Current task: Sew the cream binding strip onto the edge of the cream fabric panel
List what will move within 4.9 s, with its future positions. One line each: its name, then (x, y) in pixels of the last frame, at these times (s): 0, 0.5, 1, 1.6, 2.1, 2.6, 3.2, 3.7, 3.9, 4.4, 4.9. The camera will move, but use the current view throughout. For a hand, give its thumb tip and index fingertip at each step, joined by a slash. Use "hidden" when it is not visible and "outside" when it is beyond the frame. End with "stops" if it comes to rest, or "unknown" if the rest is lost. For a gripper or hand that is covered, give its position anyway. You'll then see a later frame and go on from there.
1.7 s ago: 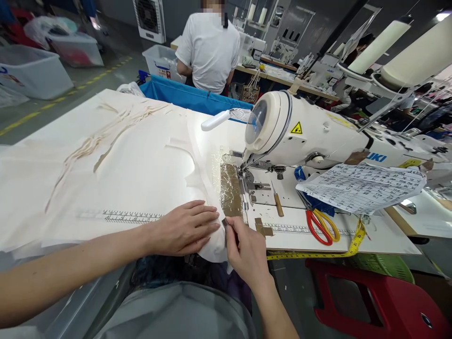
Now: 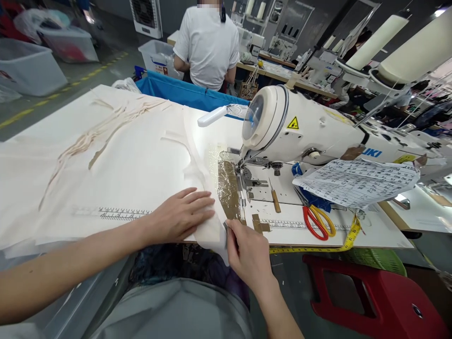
small dark metal creasing tool: (226, 225) (222, 214) (229, 227) (227, 224) (227, 220) (221, 214) (229, 226) (227, 223) (233, 233) (226, 217) (225, 219)
left hand: (202, 224)/(217, 216) (206, 229)/(219, 219) (206, 228)/(218, 219) (211, 242)/(225, 231) (213, 231)/(221, 219) (211, 236)/(220, 222) (213, 238)/(223, 225) (215, 241)/(226, 229) (215, 240)/(226, 230) (214, 240)/(225, 227) (215, 238)/(225, 226)
right hand: (233, 231)/(225, 230) (228, 217)/(222, 216) (234, 229)/(228, 233) (233, 229)/(226, 229) (233, 226)/(227, 226) (227, 218)/(222, 218) (235, 231)/(228, 234) (233, 228)/(227, 230) (239, 236)/(232, 241) (232, 221)/(225, 220) (231, 224)/(225, 227)

